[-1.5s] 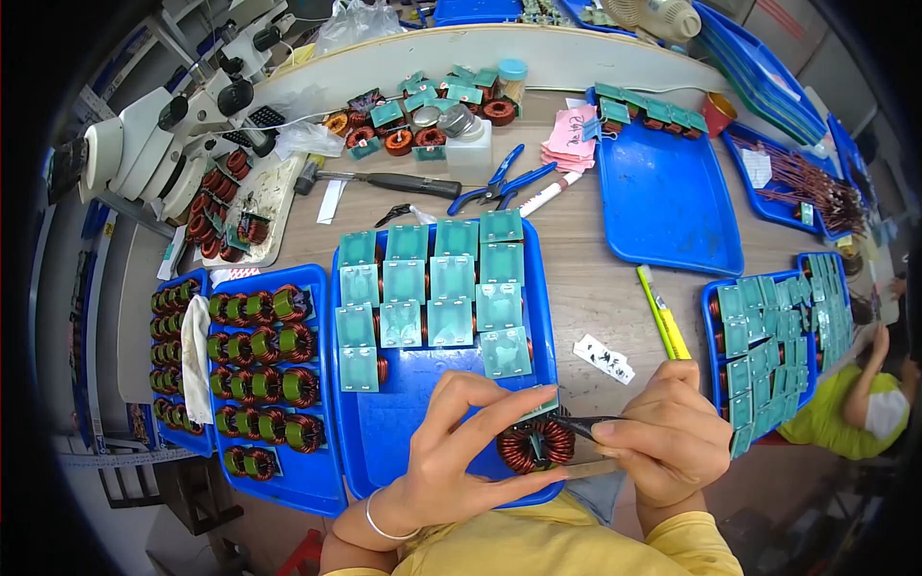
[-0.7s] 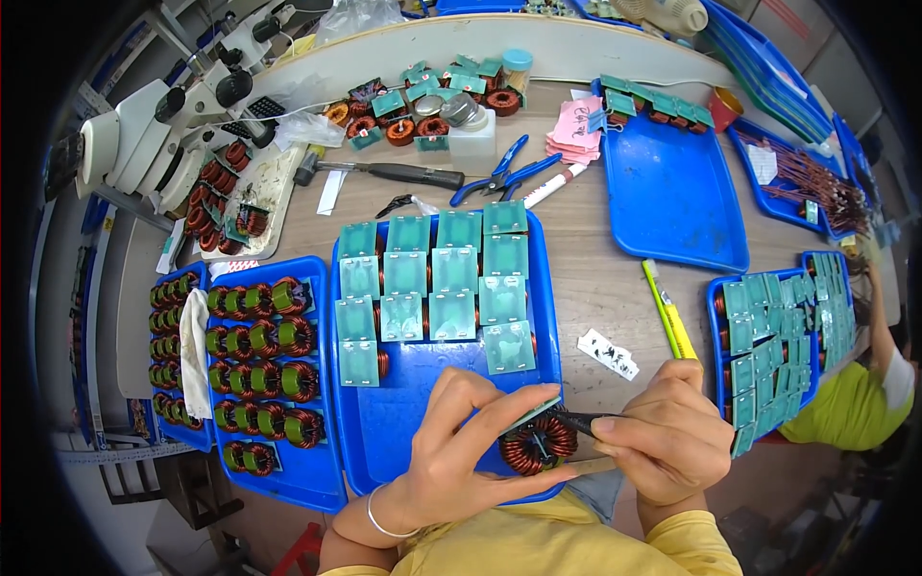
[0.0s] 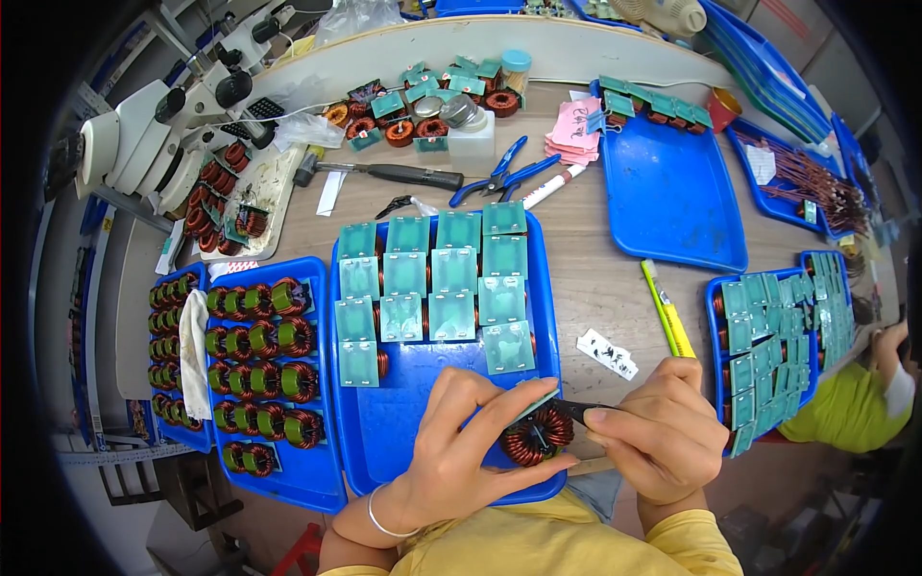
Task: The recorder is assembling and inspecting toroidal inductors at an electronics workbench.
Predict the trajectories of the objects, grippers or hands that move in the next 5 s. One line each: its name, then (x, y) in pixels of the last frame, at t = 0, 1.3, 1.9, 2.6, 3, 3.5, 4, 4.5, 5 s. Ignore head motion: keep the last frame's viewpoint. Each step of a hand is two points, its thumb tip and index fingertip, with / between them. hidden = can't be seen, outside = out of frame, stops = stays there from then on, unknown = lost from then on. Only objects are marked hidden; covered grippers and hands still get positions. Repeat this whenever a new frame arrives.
copper toroidal inductor with green base: (537, 431) (538, 420) (519, 392) (496, 366) (495, 358) (509, 372) (514, 381) (526, 382) (527, 397)
black tweezers: (581, 412) (573, 430) (593, 312) (568, 294) (565, 298) (570, 286) (573, 300) (545, 309) (560, 324)
left hand: (559, 455)/(549, 381) (554, 439)/(546, 375) (540, 431)/(504, 356) (507, 398)/(494, 316) (516, 399)/(491, 321) (530, 419)/(504, 321) (529, 424)/(503, 338) (532, 433)/(503, 339) (542, 443)/(513, 345)
right hand: (591, 429)/(596, 413) (582, 428)/(589, 420) (587, 371)/(600, 307) (568, 323)/(568, 283) (566, 317)/(562, 288) (575, 315)/(575, 275) (572, 358)/(581, 291) (534, 423)/(554, 300) (541, 420)/(568, 314)

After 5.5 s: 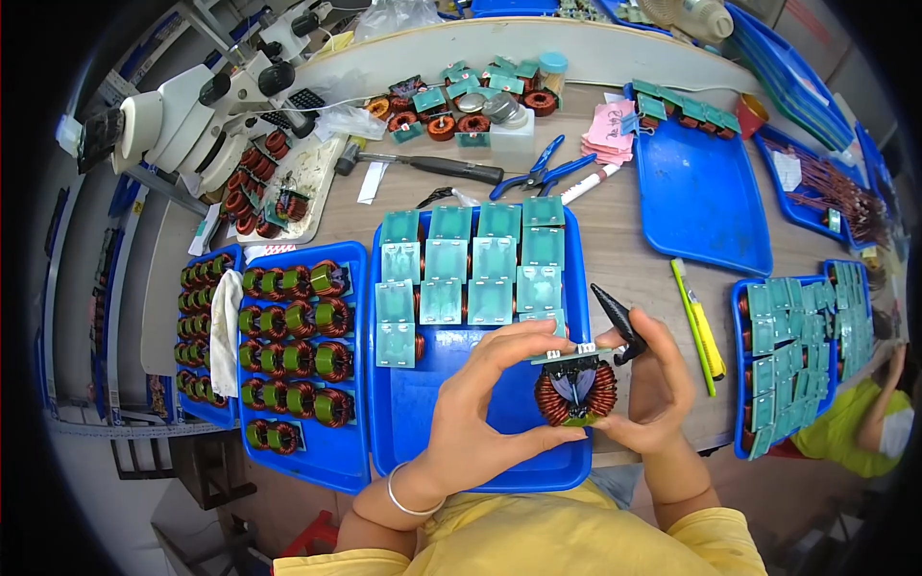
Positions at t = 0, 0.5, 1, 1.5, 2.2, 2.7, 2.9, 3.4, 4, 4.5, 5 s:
copper toroidal inductor with green base: (575, 387) (567, 359) (560, 348) (552, 314) (555, 327) (552, 358) (552, 357) (552, 341) (558, 307) (566, 297) (576, 287)
black tweezers: (618, 318) (598, 296) (585, 298) (568, 276) (577, 290) (564, 313) (560, 315) (562, 296) (580, 269) (579, 263) (594, 260)
left hand: (572, 436)/(557, 339) (574, 415)/(544, 315) (561, 391)/(540, 313) (561, 345)/(534, 290) (573, 369)/(556, 296) (559, 397)/(545, 324) (562, 393)/(545, 323) (567, 374)/(550, 305) (566, 344)/(545, 277) (190, 575)/(162, 543) unknown
right hand: (582, 420)/(630, 309) (576, 403)/(616, 284) (568, 382)/(595, 293) (562, 342)/(572, 266) (576, 356)/(577, 275) (564, 383)/(565, 304) (561, 390)/(563, 312) (567, 365)/(569, 287) (572, 335)/(581, 260) (561, 324)/(575, 251) (567, 311)/(584, 243)

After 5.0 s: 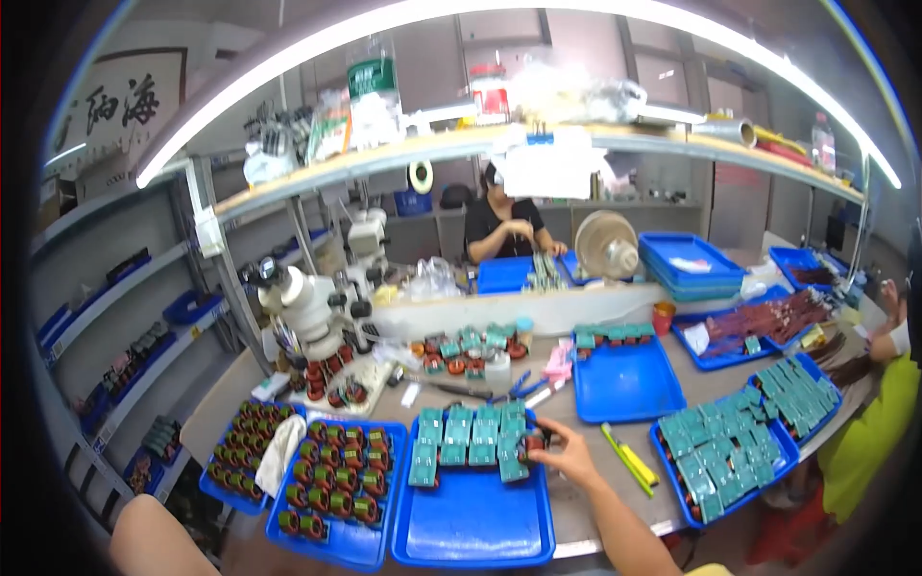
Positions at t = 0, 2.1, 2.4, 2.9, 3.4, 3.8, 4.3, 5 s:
copper toroidal inductor with green base: (533, 445) (552, 454) (555, 452) (553, 452) (545, 440) (545, 443) (557, 437) (527, 450)
black tweezers: (542, 428) (562, 435) (566, 433) (564, 434) (556, 423) (557, 426) (570, 419) (542, 425)
left hand: (190, 517)/(172, 483) (316, 449)/(340, 467) (350, 441)/(375, 456) (361, 496)/(387, 509) outside outside (463, 465)/(460, 471) (539, 470)/(510, 437)
right hand: (528, 457)/(536, 421) (546, 466)/(563, 430) (551, 466)/(568, 428) (548, 466)/(565, 433) (541, 456)/(557, 419) (539, 453)/(556, 421) (553, 445)/(571, 415) (538, 459)/(548, 422)

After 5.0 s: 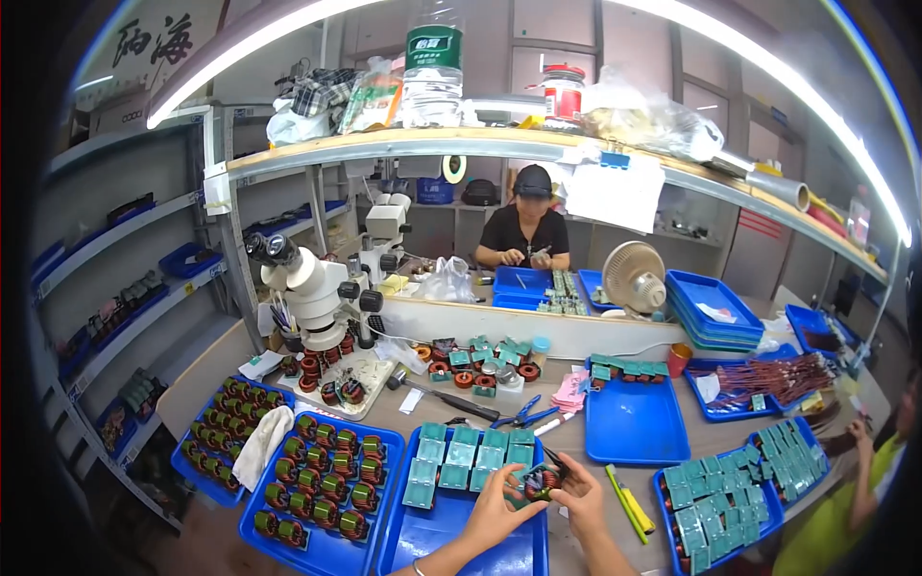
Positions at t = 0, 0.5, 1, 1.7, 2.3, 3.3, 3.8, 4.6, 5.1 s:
copper toroidal inductor with green base: (536, 484) (529, 484) (527, 490) (543, 511) (545, 516) (535, 508) (532, 510) stops
black tweezers: (555, 459) (547, 461) (547, 462) (565, 477) (568, 483) (573, 466) (587, 492) (551, 502) (548, 501)
left hand: (546, 507)/(520, 467) (543, 504)/(524, 471) (537, 513)/(517, 473) (546, 539)/(525, 489) (544, 550)/(530, 488) (539, 539)/(528, 485) stops
right hand: (546, 495)/(560, 456) (538, 496)/(550, 456) (538, 506)/(550, 458) (548, 535)/(570, 475) (545, 540)/(573, 480) (572, 500)/(581, 465) (590, 501)/(598, 490) (555, 510)/(563, 504) (554, 512)/(555, 496)

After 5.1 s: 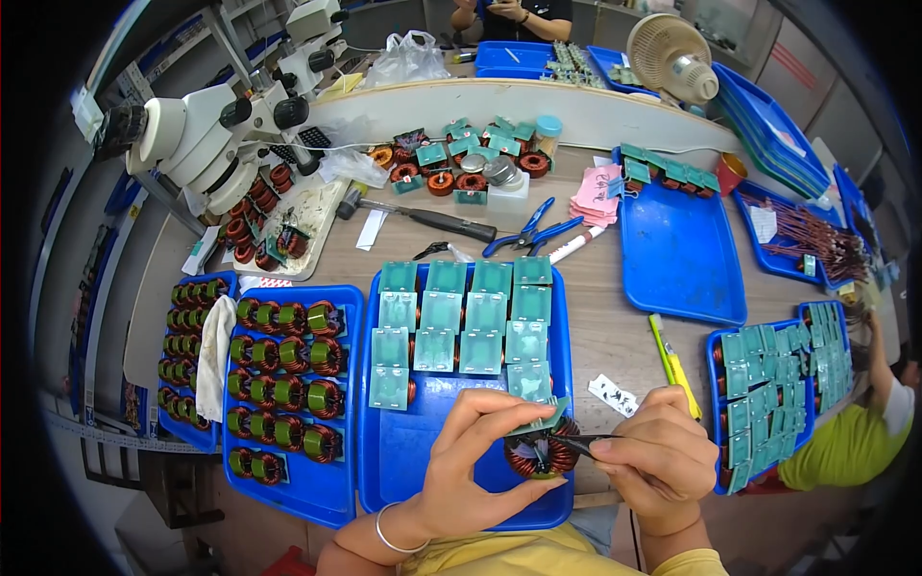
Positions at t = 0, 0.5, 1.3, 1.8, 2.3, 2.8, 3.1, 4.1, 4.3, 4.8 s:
copper toroidal inductor with green base: (542, 442) (544, 442) (542, 438) (539, 430) (528, 422) (514, 405) (523, 391) (523, 369) (528, 383) (536, 401)
black tweezers: (581, 444) (582, 435) (579, 425) (571, 415) (610, 390) (605, 373) (603, 318) (595, 297) (600, 296) (604, 334)
left hand: (558, 480)/(550, 407) (554, 481)/(546, 408) (554, 479)/(548, 404) (557, 466)/(548, 386) (542, 461)/(529, 384) (532, 445)/(516, 379) (537, 426)/(521, 360) (549, 393)/(530, 341) (556, 412)/(538, 356) (552, 437)/(532, 367)
right hand: (588, 458)/(595, 444) (590, 449)/(597, 434) (589, 442)/(594, 426) (587, 429)/(590, 413) (616, 400)/(622, 381) (610, 383)/(613, 365) (612, 325)/(606, 317) (604, 296)/(596, 291) (609, 299)/(601, 294) (618, 338)/(611, 326)

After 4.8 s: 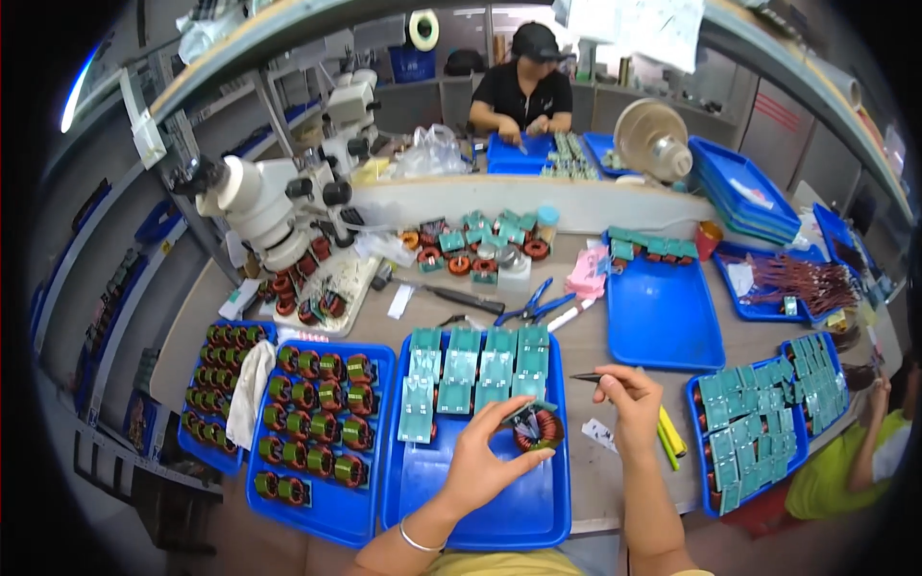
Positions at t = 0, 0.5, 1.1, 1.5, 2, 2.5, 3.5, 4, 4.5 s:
copper toroidal inductor with green base: (536, 426) (544, 431) (539, 435) (537, 441) (539, 443) (540, 440) (540, 449) stops
black tweezers: (591, 377) (586, 413) (578, 425) (572, 439) (599, 430) (579, 439) (568, 439) stops
left hand: (549, 455)/(532, 399) (555, 463)/(540, 401) (549, 466)/(533, 406) (549, 473)/(536, 412) (549, 474)/(539, 417) (546, 471)/(542, 418) (550, 482)/(540, 421) stops
right hand: (602, 379)/(596, 371) (595, 421)/(593, 404) (573, 448)/(586, 421) (572, 447)/(581, 437) (597, 441)/(606, 423) (579, 453)/(586, 432) (575, 451)/(579, 431) stops

